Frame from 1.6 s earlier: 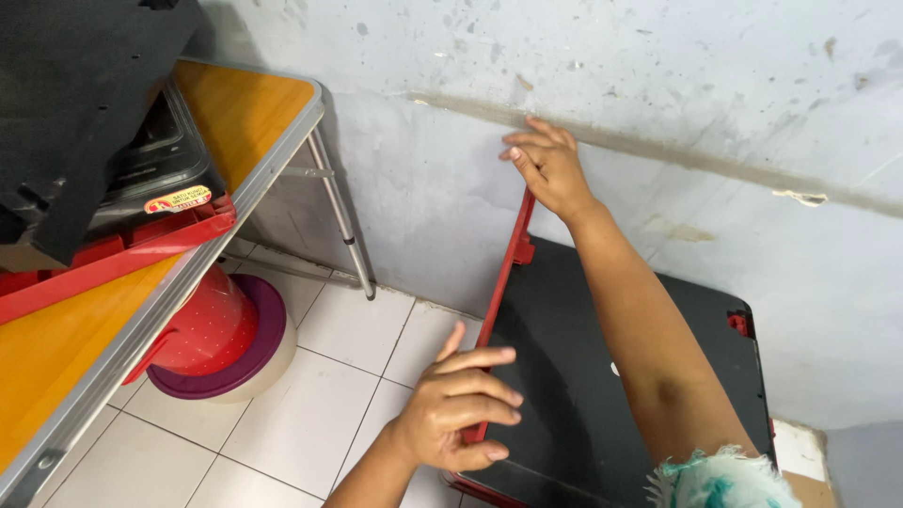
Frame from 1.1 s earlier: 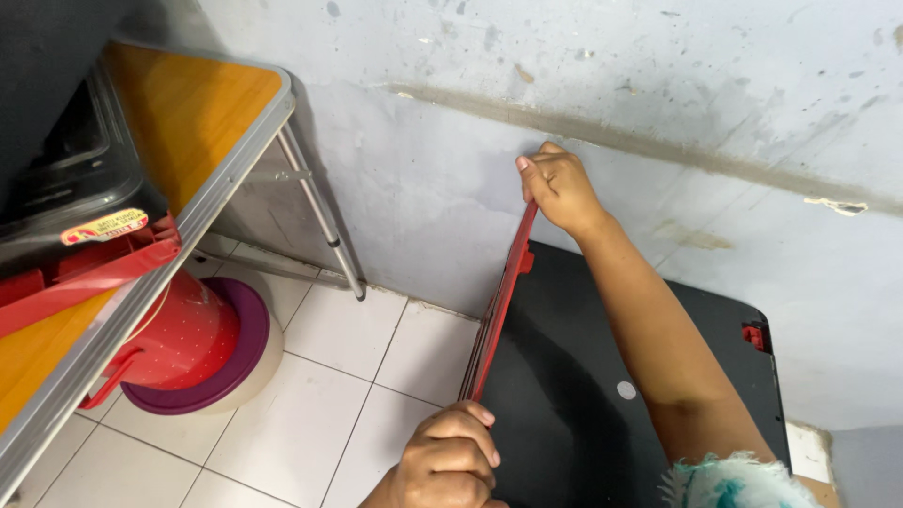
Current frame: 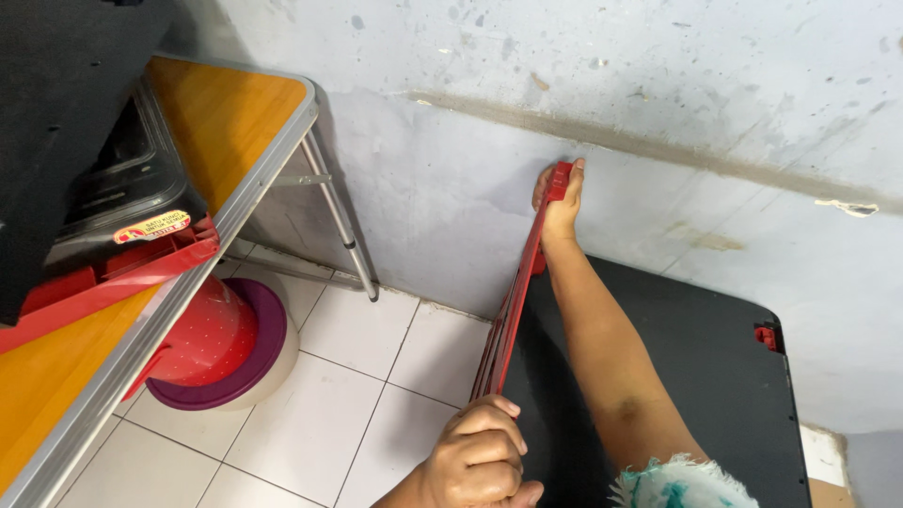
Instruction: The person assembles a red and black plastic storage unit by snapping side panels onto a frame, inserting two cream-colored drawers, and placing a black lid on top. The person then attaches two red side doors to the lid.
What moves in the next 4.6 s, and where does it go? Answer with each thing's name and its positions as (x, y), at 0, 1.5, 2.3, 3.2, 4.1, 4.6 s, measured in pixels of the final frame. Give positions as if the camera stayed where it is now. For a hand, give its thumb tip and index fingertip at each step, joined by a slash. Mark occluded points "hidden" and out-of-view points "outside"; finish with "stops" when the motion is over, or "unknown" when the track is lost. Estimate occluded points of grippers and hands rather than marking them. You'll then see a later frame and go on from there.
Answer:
red plastic side panel: (518, 294) (523, 304) (520, 312) (517, 312) (531, 306) (512, 338)
left hand: (547, 488)/(501, 484) (544, 442)/(512, 473) (536, 433)/(499, 461) (523, 436)/(500, 419) (528, 421)/(521, 428) outside
right hand: (586, 161)/(547, 188) outside/(488, 453) outside/(609, 482) outside/(656, 504) outside/(665, 501) outside

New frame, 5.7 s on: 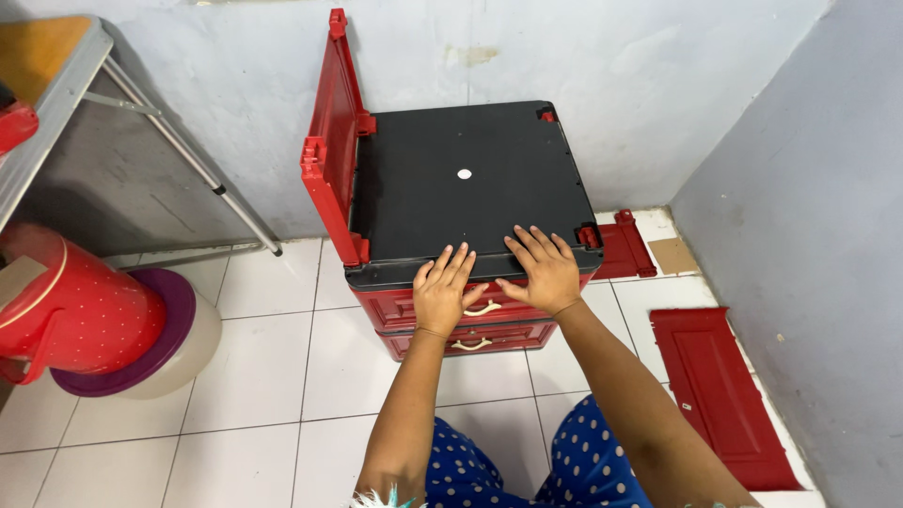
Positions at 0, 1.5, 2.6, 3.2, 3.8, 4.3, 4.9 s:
red plastic side panel: (621, 248) (621, 248) (632, 264) (654, 265) (681, 232) (708, 119) (626, 109)
left hand: (486, 282)/(471, 253) (620, 268)/(612, 231) (619, 266)/(611, 233) (617, 264)/(611, 233) (620, 265)/(613, 234) (630, 273)/(618, 215) (612, 259)/(593, 216)
right hand: (498, 278)/(509, 238) (581, 304)/(575, 295) (592, 348)/(592, 337) (664, 314)/(680, 307) (766, 218)/(768, 214) (819, 149)/(828, 155) (646, 164)/(710, 134)

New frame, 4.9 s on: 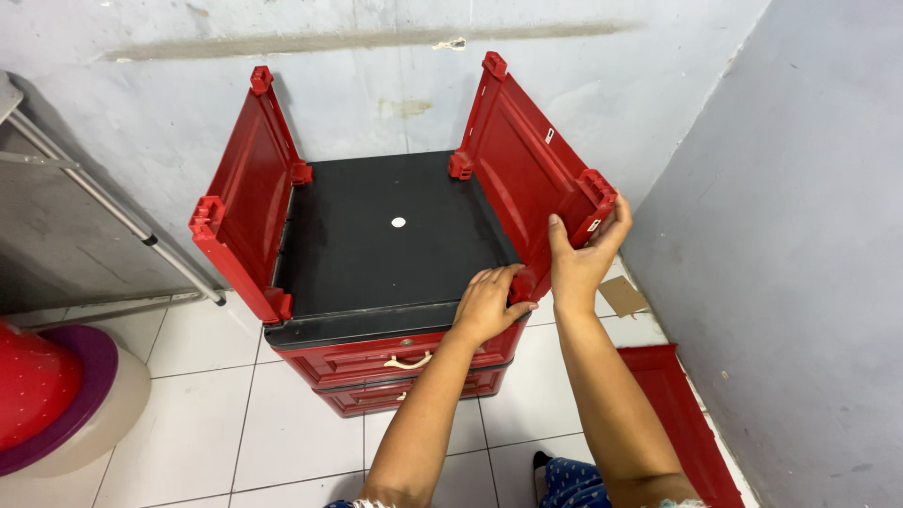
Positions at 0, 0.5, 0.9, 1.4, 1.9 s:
right hand: (555, 219)/(610, 192) (529, 239)/(558, 207) (527, 257)/(550, 214) (526, 257)/(551, 218) (528, 261)/(552, 234)

